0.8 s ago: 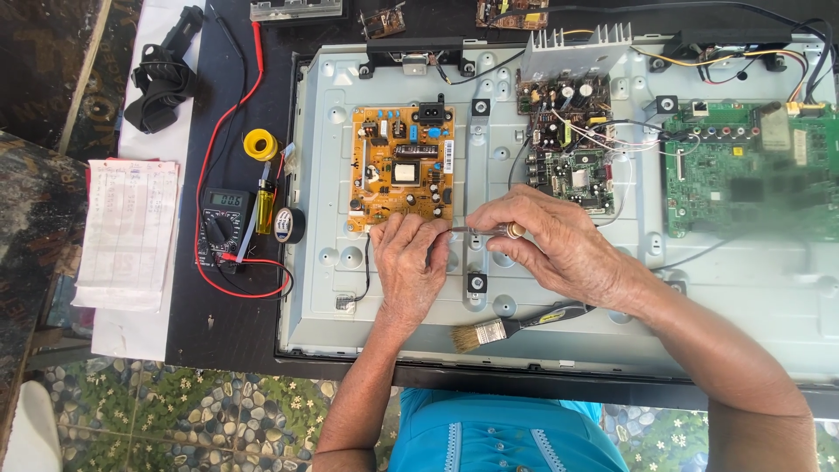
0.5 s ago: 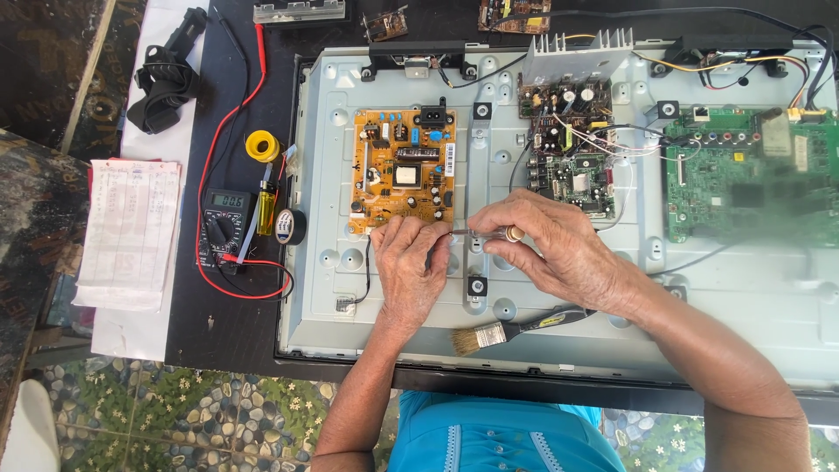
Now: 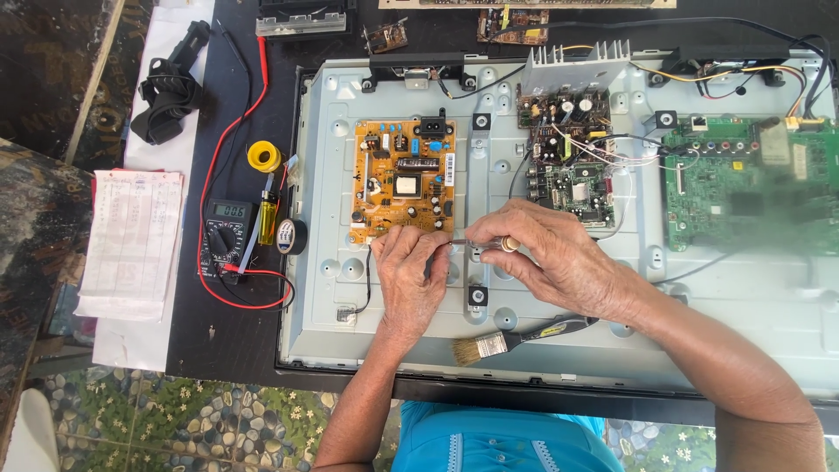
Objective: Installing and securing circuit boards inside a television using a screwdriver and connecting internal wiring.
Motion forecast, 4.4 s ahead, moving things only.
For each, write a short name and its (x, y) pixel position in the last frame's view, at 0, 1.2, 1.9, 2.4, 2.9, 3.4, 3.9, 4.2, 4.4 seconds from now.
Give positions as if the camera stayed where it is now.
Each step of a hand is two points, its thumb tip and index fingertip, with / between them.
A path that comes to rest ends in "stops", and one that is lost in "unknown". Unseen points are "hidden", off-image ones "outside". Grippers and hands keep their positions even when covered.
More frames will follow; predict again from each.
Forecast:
metal screwdriver with brass-coloured end: (485, 244) (476, 246) (466, 250) (477, 254) (462, 242) (469, 242) (473, 239) (469, 235) (474, 232)
right hand: (482, 253)/(475, 238) (477, 256)/(457, 237) (467, 259)/(456, 249) (468, 265)/(457, 252) (464, 250)/(451, 229) (469, 244)/(465, 226) (475, 242)/(476, 223) (480, 233)/(464, 216) (479, 236)/(472, 213)

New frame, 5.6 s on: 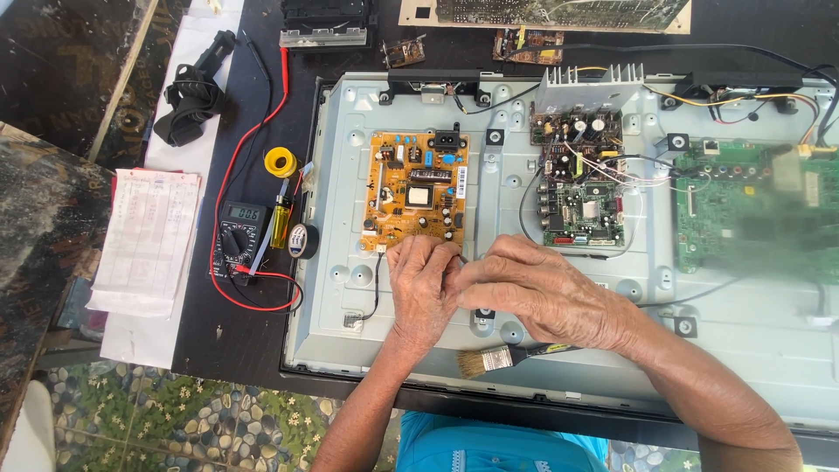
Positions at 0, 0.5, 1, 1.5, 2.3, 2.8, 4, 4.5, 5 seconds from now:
metal screwdriver with brass-coloured end: (465, 261) (485, 264) (486, 258) (486, 255) (480, 256) (481, 248) (460, 241) (463, 243) (470, 250)
left hand: (452, 253)/(458, 256) (452, 255)/(458, 255) (453, 253)/(458, 254) (452, 254)/(458, 255) (451, 255)/(458, 255) (452, 256)/(458, 256) (460, 257)/(459, 247) (479, 261)/(461, 239) (474, 265)/(467, 244)
right hand: (480, 293)/(449, 301) (476, 271)/(470, 249) (477, 265)/(474, 241) (478, 262)/(475, 236) (482, 265)/(465, 238) (485, 260)/(463, 233) (437, 257)/(463, 240) (442, 261)/(464, 236) (443, 270)/(475, 243)

